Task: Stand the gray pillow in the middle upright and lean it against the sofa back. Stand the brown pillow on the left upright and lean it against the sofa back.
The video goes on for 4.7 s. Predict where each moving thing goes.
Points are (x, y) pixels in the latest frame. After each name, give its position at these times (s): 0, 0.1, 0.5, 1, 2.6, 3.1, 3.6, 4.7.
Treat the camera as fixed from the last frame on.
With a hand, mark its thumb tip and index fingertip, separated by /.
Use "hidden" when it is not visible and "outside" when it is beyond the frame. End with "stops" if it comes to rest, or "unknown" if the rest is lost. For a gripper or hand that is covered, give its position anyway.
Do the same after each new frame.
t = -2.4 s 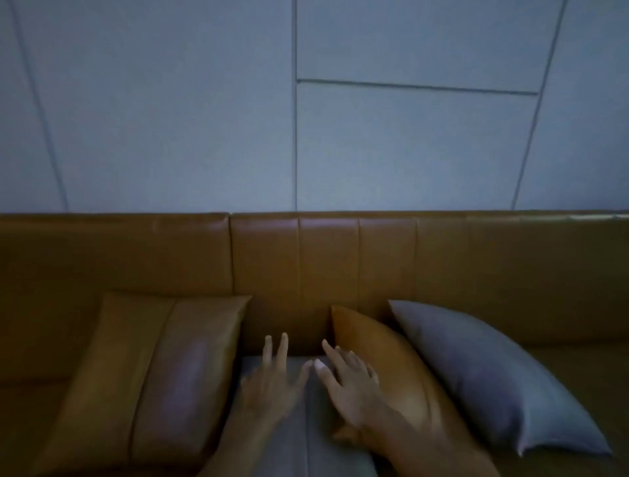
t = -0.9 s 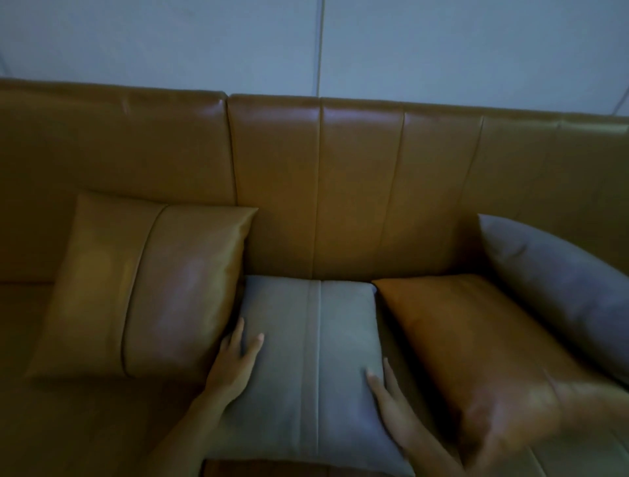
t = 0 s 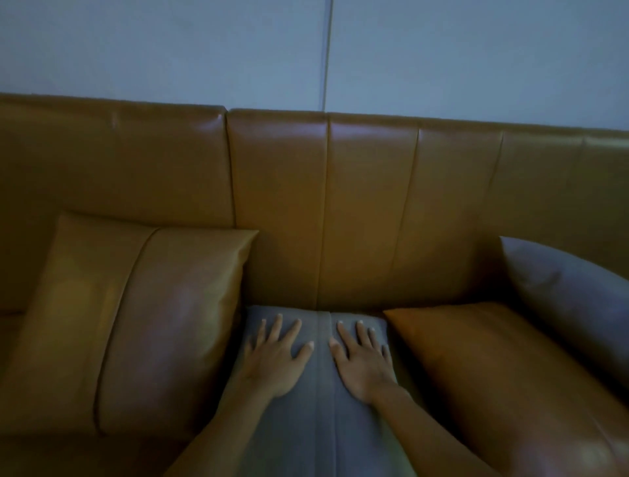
light gray pillow: (320, 398) (321, 393) (317, 388) (326, 327) (332, 295) stops
olive-brown leather pillow: (128, 329) (128, 329) (128, 329) (128, 329) (137, 331) (123, 358) (72, 456) (113, 436)
left hand: (311, 340)/(296, 314) (303, 327)/(287, 307) (273, 309)/(248, 311) (288, 235)/(255, 221) (110, 283)/(87, 255) unknown
right hand: (333, 339)/(343, 317) (341, 327)/(351, 315) (377, 322)/(379, 318) (401, 253)/(408, 241) (191, 291)/(209, 266) (193, 324)/(212, 320) (34, 417)/(66, 370) (88, 340)/(111, 321)

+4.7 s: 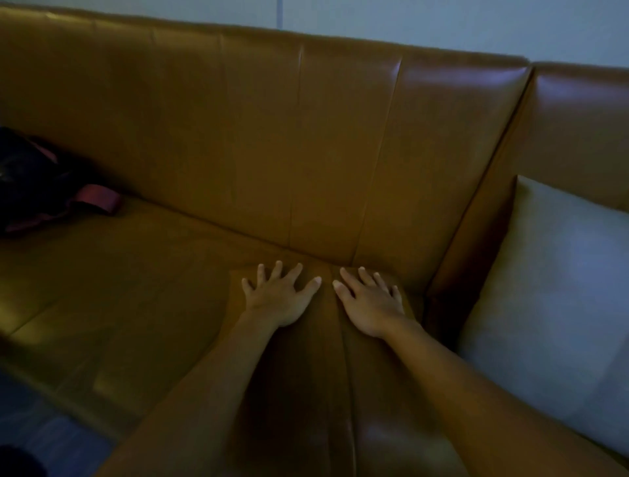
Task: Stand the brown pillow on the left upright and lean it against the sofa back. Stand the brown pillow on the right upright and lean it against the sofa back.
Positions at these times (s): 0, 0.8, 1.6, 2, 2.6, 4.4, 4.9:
olive-brown leather pillow: (334, 374) (334, 358) (386, 252) (390, 248) (447, 269) stops
left hand: (321, 276)/(299, 264) (271, 262)/(231, 283) (410, 185)/(349, 150) (547, 242)/(470, 179) outside outside outside
right hand: (336, 281)/(341, 267) (403, 284)/(402, 309) (535, 175)/(531, 175) outside outside outside outside

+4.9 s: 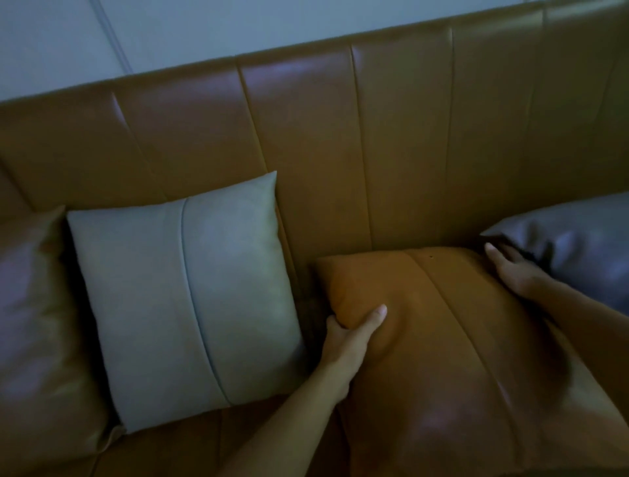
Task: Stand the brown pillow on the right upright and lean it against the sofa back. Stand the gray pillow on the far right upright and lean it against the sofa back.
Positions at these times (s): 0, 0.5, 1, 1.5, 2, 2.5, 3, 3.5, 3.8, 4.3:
orange-brown leather pillow: (462, 364) (480, 419) (468, 408) (471, 400) (418, 254) (395, 251) (386, 243) stops
darker blue-gray pillow: (580, 246) (580, 246) (580, 246) (580, 246) (580, 246) (580, 246) (580, 246) outside outside outside
left hand: (384, 304)/(339, 308) (401, 355)/(344, 353) (421, 308)/(386, 287) (391, 310)/(347, 327) (363, 200)/(308, 191) (408, 238)/(379, 173) (418, 320)/(365, 271) (534, 352)/(461, 300) outside/(578, 307) outside
right hand: (480, 242)/(493, 245) (548, 327)/(560, 333) (498, 302)/(514, 292) (540, 305)/(542, 317) (553, 133)/(531, 143) (420, 211)/(424, 177) (591, 301)/(608, 260) outside outside outside

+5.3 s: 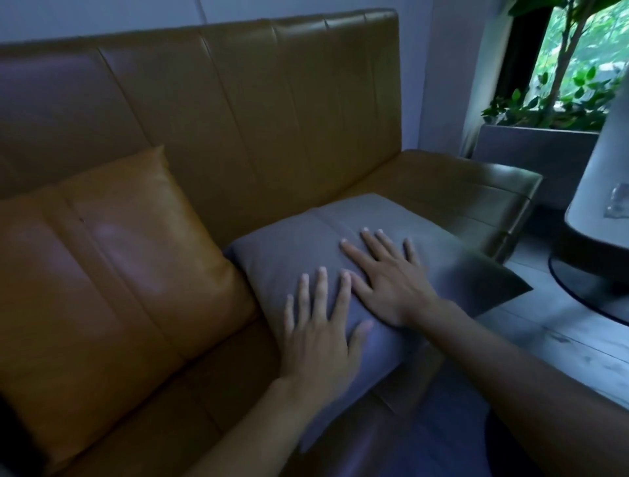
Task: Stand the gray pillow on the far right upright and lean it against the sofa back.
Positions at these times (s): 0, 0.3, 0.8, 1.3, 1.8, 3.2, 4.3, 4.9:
darker blue-gray pillow: (364, 290) (359, 292) (349, 285) (325, 289) (242, 171) (245, 194) (174, 219) (174, 219)
left hand: (373, 318)/(349, 276) (308, 264)/(279, 248) (290, 267)/(298, 289) (295, 259)/(289, 281) (258, 187)/(210, 187) (202, 169)/(179, 134) outside outside
right hand: (345, 269)/(344, 236) (390, 240)/(399, 223) (361, 221)/(369, 232) (333, 202)/(337, 209) (319, 121)/(314, 127) (246, 331)/(261, 296) outside/(36, 435) outside

